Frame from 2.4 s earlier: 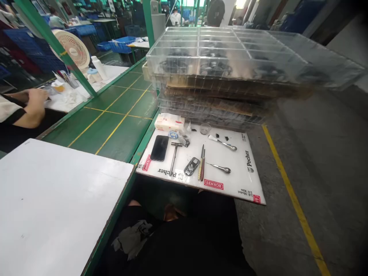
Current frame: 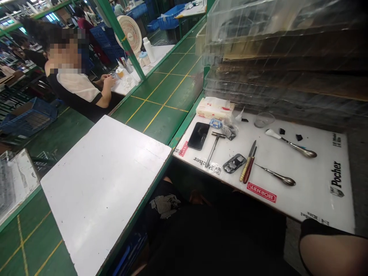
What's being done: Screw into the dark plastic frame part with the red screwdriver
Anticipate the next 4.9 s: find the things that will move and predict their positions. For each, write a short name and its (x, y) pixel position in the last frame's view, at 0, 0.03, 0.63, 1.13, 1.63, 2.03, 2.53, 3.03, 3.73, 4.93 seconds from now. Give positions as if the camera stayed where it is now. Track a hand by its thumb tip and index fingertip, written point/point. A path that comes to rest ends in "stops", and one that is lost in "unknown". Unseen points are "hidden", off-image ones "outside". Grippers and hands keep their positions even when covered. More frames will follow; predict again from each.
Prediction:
dark plastic frame part: (234, 163) (234, 163) (234, 163) (234, 163) (232, 164) (203, 198) (178, 191) (179, 185) (174, 192) (168, 208)
red-handled screwdriver: (251, 165) (251, 165) (251, 165) (251, 165) (251, 165) (251, 165) (251, 165) (252, 164) (252, 175) hidden

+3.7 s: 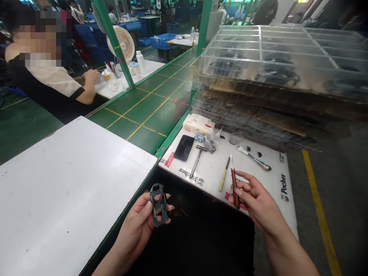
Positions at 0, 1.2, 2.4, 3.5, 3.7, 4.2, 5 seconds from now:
dark plastic frame part: (159, 205) (160, 221) (160, 228) outside (144, 268) (130, 232) (141, 245)
red-handled screwdriver: (235, 184) (173, 221) (171, 229) outside outside (117, 243) (140, 267)
left hand: (154, 199)/(158, 199) (145, 226)/(156, 213) (149, 237)/(158, 227) outside outside/(148, 265) (118, 238)/(131, 227) (125, 261)/(143, 239)
right hand: (234, 184)/(232, 172) (195, 225)/(181, 217) (188, 230)/(175, 228) outside outside (150, 236)/(150, 225) (162, 247)/(153, 245)

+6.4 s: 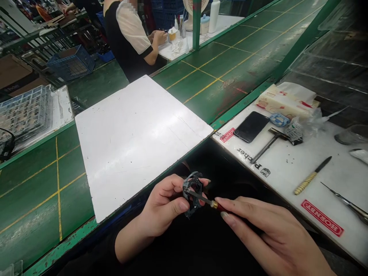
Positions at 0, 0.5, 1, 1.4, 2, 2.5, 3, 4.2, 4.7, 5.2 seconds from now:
dark plastic frame part: (193, 194) (195, 200) (195, 203) (194, 203) (194, 200) (194, 196) stops
red-handled screwdriver: (217, 206) (220, 206) (223, 206) (224, 211) (221, 209) (218, 208) stops
left hand: (187, 201)/(191, 193) (189, 203)/(198, 179) (188, 205)/(211, 199) (191, 210)/(211, 202) (194, 206)/(210, 194) (189, 204)/(204, 185) (187, 203)/(202, 192) (186, 202)/(202, 191) (188, 203)/(203, 188) (188, 204)/(204, 193)
right hand: (227, 213)/(208, 205) (231, 214)/(209, 201) (233, 213)/(212, 206) (235, 219)/(213, 208) (229, 214)/(213, 210) (229, 213)/(212, 209) (224, 212)/(210, 209) (224, 213)/(207, 207) stops

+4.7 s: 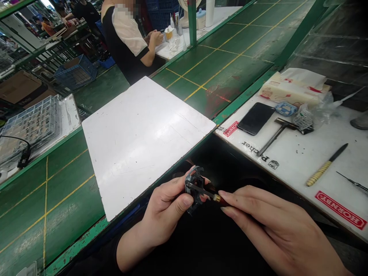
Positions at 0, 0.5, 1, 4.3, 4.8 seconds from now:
dark plastic frame part: (195, 189) (196, 189) (195, 190) (185, 198) (185, 201)
left hand: (192, 198)/(206, 183) (192, 198)/(208, 187) (192, 200)/(207, 186) (194, 217)/(182, 180) (195, 221)/(183, 182)

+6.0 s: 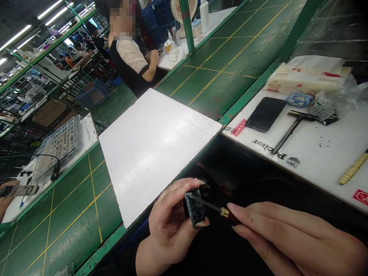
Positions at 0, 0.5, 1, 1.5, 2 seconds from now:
dark plastic frame part: (195, 207) (195, 207) (197, 205) (204, 198) hidden
red-handled screwdriver: (228, 215) (228, 213) (228, 212) (239, 207) (251, 190)
left hand: (209, 221)/(195, 186) (208, 223)/(193, 187) (208, 218)/(195, 186) (209, 205)/(201, 184) unknown

